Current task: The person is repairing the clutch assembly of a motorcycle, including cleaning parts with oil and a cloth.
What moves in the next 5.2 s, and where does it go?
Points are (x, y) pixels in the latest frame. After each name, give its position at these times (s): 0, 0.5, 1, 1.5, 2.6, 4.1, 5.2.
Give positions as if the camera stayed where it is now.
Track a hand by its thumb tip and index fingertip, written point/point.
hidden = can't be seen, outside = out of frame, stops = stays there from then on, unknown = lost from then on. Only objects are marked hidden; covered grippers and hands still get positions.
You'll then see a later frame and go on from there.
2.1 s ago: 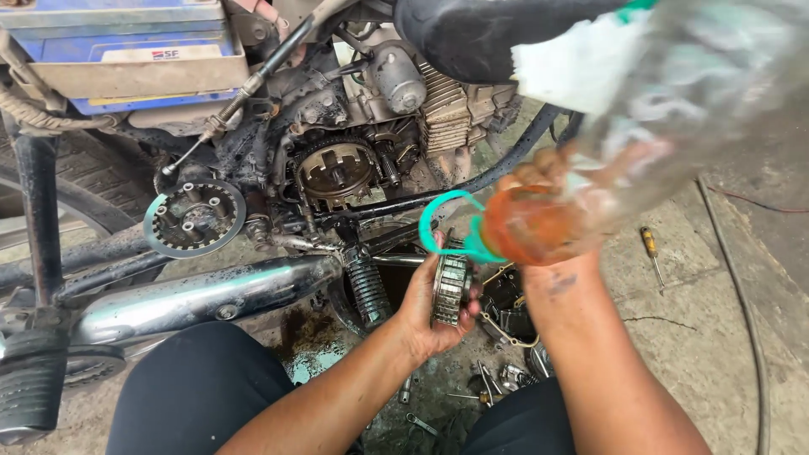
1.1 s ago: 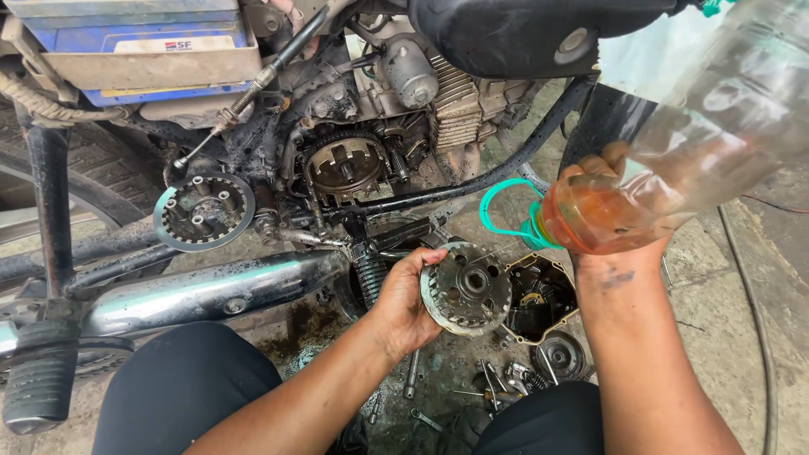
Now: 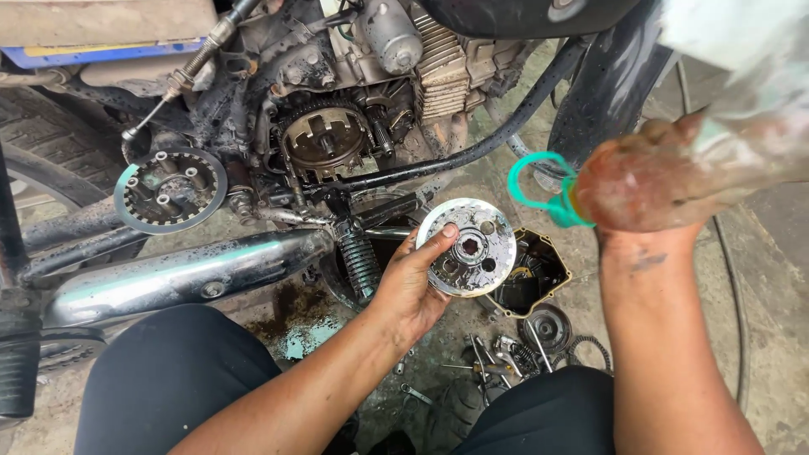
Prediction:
clear plastic bottle with green cap: (708, 145) (713, 132) (703, 123) (670, 102) (625, 49) (606, 40) (631, 79)
round metal clutch hub: (466, 248) (468, 240) (470, 224) (472, 238) (458, 274) (468, 279) (479, 255)
left hand: (454, 233)/(456, 219) (465, 256)/(449, 215) (469, 243)/(456, 211) (482, 255)/(455, 213) (464, 247)/(453, 233) (461, 251)/(457, 247) (476, 234)/(476, 229)
right hand: (733, 134)/(687, 122) (727, 147)/(680, 142) (700, 136)/(659, 136) (683, 146)/(626, 149) (655, 124)/(570, 124) (639, 134)/(568, 122) (665, 114)/(614, 102)

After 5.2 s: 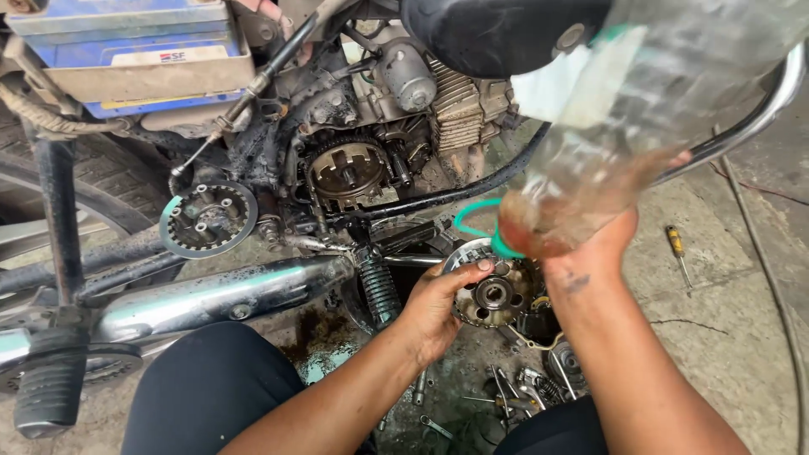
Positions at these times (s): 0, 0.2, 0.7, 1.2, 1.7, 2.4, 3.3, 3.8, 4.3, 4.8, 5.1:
clear plastic bottle with green cap: (626, 120) (625, 112) (622, 96) (666, 98) (687, 106) (648, 112) (679, 104) (663, 107) (643, 106) (677, 108) (621, 90)
round metal clutch hub: (488, 286) (469, 259) (460, 249) (461, 251) (469, 253) (477, 262) (453, 256) (457, 256) (463, 261) (473, 265) (477, 288)
left hand: (483, 266)/(484, 260) (477, 257)/(468, 238) (470, 241)/(463, 228) (457, 236)/(449, 219) (481, 261)/(469, 228) (466, 255)/(452, 231) (435, 237)/(434, 225) (427, 225)/(434, 225) (447, 237)/(442, 225) (431, 230)/(466, 227) (435, 228)/(488, 246)
right hand: (659, 152)/(612, 140) (669, 150)/(598, 129) (661, 134)/(583, 115) (632, 140)/(602, 137) (649, 155)/(620, 148) (637, 140)/(580, 127) (641, 150)/(611, 149) (614, 151)/(588, 149) (635, 147)/(600, 141) (593, 168)/(573, 176) (577, 163)/(537, 171)

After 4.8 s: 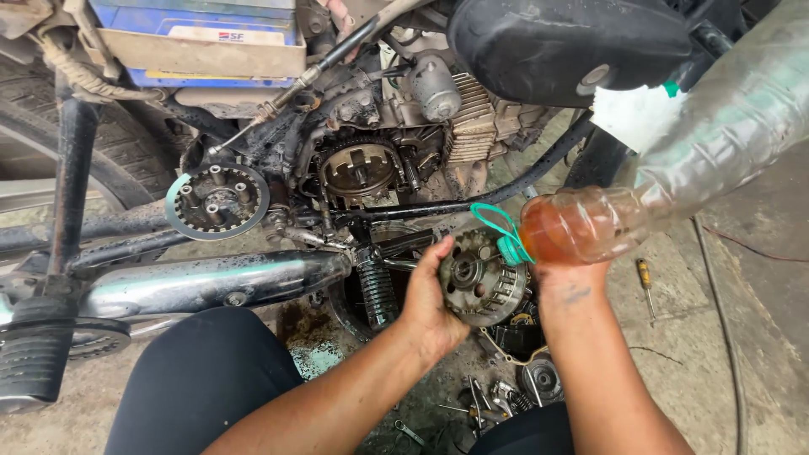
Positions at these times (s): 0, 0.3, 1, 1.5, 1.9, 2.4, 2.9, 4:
clear plastic bottle with green cap: (689, 152) (642, 128) (668, 155) (671, 155) (685, 165) (672, 151) (653, 143) (695, 139)
round metal clutch hub: (483, 277) (482, 299) (475, 294) (473, 289) (465, 257) (471, 239) (479, 277) (496, 306)
left hand: (446, 238)/(479, 239) (449, 237)/(496, 260) (458, 245)/(490, 265) (464, 258)/(482, 262) (459, 222)/(481, 218) (454, 200)/(486, 203) (466, 251)/(478, 249) (493, 281)/(496, 266)
right hand: (603, 198)/(585, 202) (592, 191)/(553, 194) (693, 179)/(632, 153) (663, 181)/(613, 165) (711, 176)/(660, 152) (662, 200)/(614, 168) (675, 193)/(596, 172) (673, 198)/(615, 187)

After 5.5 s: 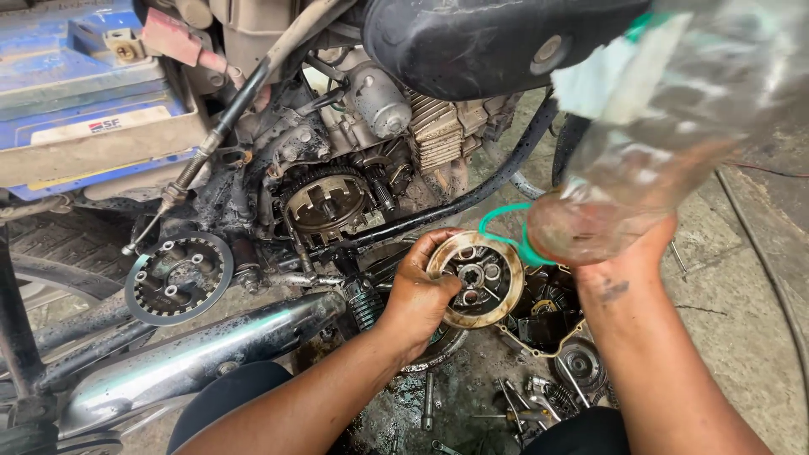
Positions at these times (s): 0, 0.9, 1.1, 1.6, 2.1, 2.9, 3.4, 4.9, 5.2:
clear plastic bottle with green cap: (657, 139) (647, 148) (642, 144) (646, 136) (618, 136) (686, 206) (685, 203) (679, 175) (693, 161)
round metal clutch hub: (475, 278) (468, 259) (460, 263) (471, 276) (467, 297) (497, 281) (499, 298) (496, 303) (502, 281)
left hand: (460, 284)/(466, 241) (452, 269)/(449, 219) (445, 275)/(433, 227) (449, 273)/(452, 245) (472, 268)/(461, 266) (485, 270)/(474, 260) (475, 287)/(466, 265) (475, 290)/(471, 265) (486, 267)/(478, 252)
right hand: (679, 152)/(622, 144) (701, 128)/(628, 111) (703, 128)/(632, 110) (660, 154)/(614, 139) (622, 158)/(595, 155) (607, 229)/(585, 241) (640, 228)/(611, 231) (696, 255)/(630, 200) (717, 241)/(645, 180)

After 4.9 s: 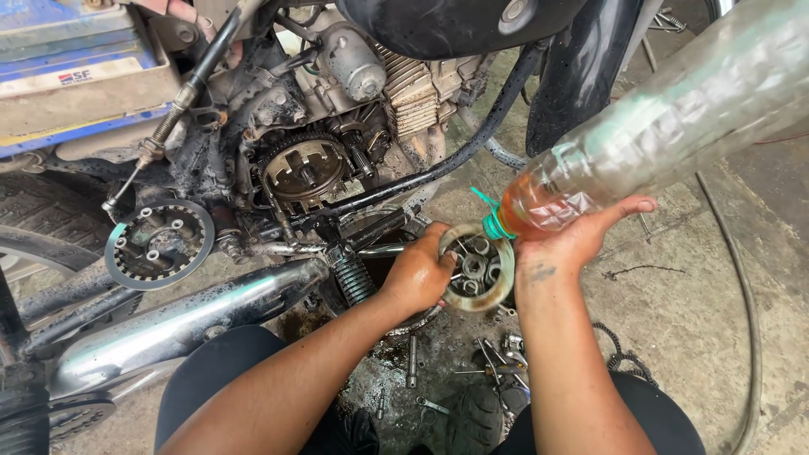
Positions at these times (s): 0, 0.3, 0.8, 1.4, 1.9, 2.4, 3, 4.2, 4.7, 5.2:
clear plastic bottle with green cap: (651, 133) (667, 116) (783, 111) (792, 109) (785, 105) (789, 99) (778, 94) (776, 94) (768, 90) (719, 165)
round metal clutch hub: (475, 267) (482, 246) (585, 217) (586, 235) (580, 226) (587, 228) (585, 235) (581, 243) (572, 233) (565, 226)
left hand: (454, 255)/(450, 231) (466, 232)/(457, 219) (567, 222)/(555, 202) (580, 212)/(562, 214) (570, 225)/(563, 216) (574, 227)/(562, 204) (576, 217)/(560, 212) (579, 220)/(567, 224) (564, 212)/(546, 214) (551, 212)/(540, 202)
right hand: (665, 210)/(604, 161) (684, 195)/(619, 141) outside/(780, 122) (797, 196)/(735, 146) (808, 182)/(747, 155) (804, 178)/(738, 148) outside/(757, 141) (792, 169)/(728, 145) (797, 161)/(732, 149) (737, 200)/(707, 185)

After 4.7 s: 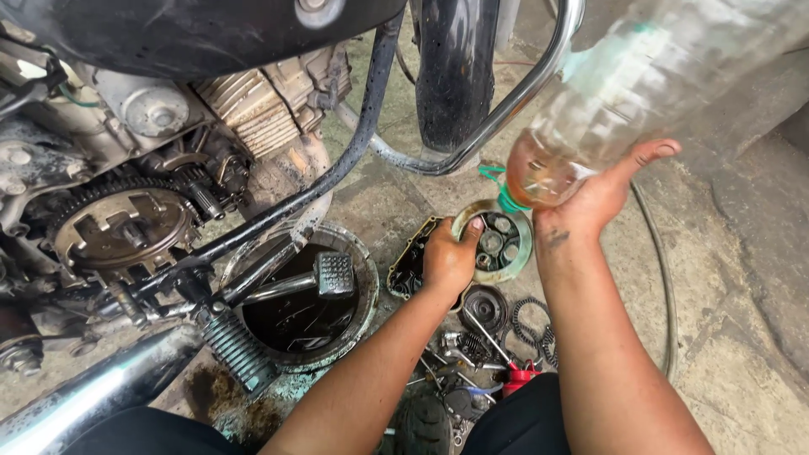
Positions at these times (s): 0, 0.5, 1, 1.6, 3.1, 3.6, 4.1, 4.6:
clear plastic bottle with green cap: (638, 91) (613, 162) (564, 302) (522, 300) stops
round metal clutch hub: (492, 241) (482, 237) (487, 239) (450, 240) (456, 272) (481, 226) (419, 203) (430, 190)
left hand: (479, 222)/(463, 224) (465, 225)/(453, 214) (478, 224)/(455, 222) (392, 212)/(448, 207) (420, 244)/(457, 245) (493, 237)/(500, 207) (377, 186)/(415, 174) (377, 167)/(411, 155)
right hand: (688, 150)/(628, 134) (644, 180)/(614, 167) (587, 284)/(582, 281) (531, 315)/(527, 298) unknown

